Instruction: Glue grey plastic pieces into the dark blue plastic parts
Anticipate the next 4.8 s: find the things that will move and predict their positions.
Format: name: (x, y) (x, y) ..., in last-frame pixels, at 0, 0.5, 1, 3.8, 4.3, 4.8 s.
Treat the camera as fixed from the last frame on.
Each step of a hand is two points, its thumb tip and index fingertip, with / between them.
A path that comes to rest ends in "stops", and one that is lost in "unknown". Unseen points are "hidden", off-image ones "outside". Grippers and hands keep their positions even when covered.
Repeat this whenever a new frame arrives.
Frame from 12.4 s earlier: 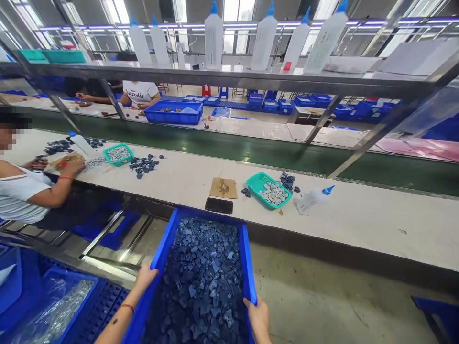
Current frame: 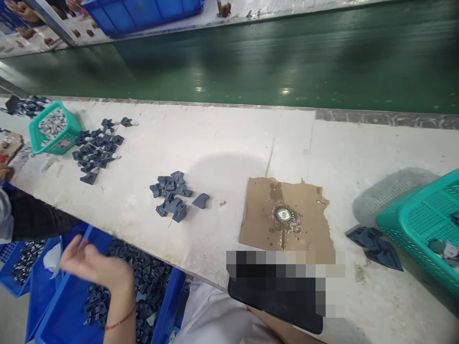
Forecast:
black smartphone: (276, 296) (276, 296) (276, 296) (273, 289) (261, 286) (262, 286)
left hand: (99, 244)/(89, 232) (170, 259)/(167, 254) (176, 253)/(175, 246) (183, 237)/(177, 230) (80, 279)/(114, 255) unknown

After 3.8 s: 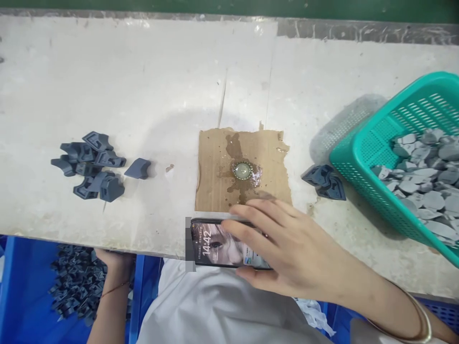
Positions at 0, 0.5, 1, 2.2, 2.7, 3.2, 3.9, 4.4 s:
black smartphone: (233, 245) (223, 244) (223, 245) hidden hidden hidden hidden hidden
left hand: (142, 217)/(135, 211) outside/(42, 260) unknown
right hand: (235, 263)/(226, 227) (218, 258)/(205, 236) (216, 267)/(201, 236) unknown

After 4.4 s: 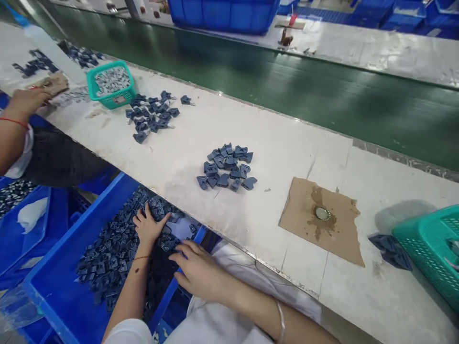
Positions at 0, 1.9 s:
left hand: (170, 214)/(148, 205) (142, 204)/(137, 204)
right hand: (173, 276)/(170, 262) (164, 259)/(166, 254)

